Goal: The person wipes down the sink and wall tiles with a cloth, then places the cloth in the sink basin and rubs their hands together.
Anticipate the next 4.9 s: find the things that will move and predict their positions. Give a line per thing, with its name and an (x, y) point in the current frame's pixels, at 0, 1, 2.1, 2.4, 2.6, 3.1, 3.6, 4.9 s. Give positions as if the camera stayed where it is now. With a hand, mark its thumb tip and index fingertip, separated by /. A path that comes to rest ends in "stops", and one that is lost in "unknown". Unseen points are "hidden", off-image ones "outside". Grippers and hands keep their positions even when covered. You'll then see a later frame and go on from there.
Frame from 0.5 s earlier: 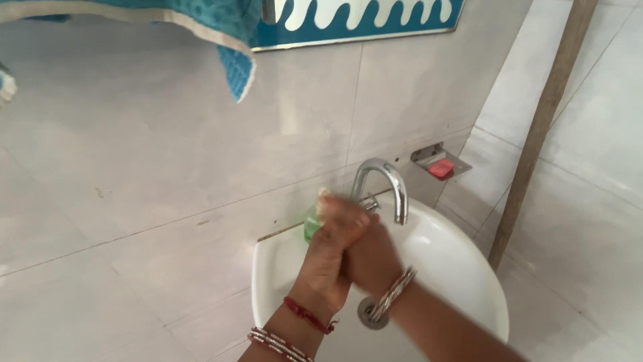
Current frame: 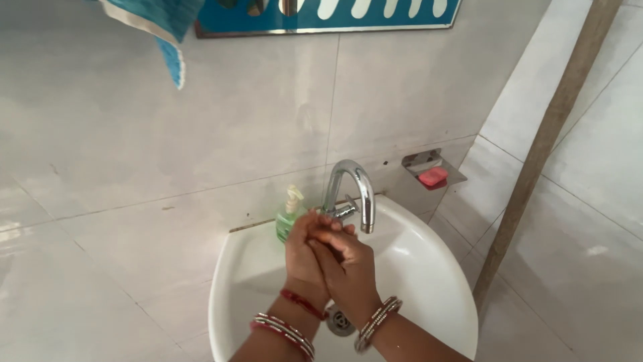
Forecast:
chrome tap handle: (351, 208) (351, 212) (350, 205) (350, 205) (350, 205) (350, 205) (351, 201) (366, 202)
left hand: (320, 214)/(328, 222) (350, 241)/(361, 240) (354, 229)/(345, 224) (351, 242)/(347, 240) (340, 236)/(341, 240) (352, 221)/(354, 222) (361, 221)/(370, 225) (364, 235)/(353, 231)
right hand: (315, 246)/(308, 237) (344, 226)/(346, 203) (355, 225)/(343, 225) (351, 226)/(336, 229) (345, 235)/(334, 238) (351, 226)/(347, 235) (356, 213)/(349, 197) (370, 233)/(352, 241)

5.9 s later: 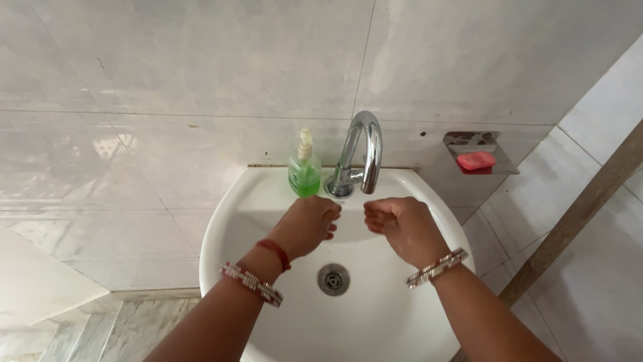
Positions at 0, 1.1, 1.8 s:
left hand: (338, 211)/(341, 217) (284, 341)/(266, 329) (296, 341)/(288, 346)
right hand: (378, 215)/(367, 204) (402, 347)/(418, 338) (349, 354)/outside

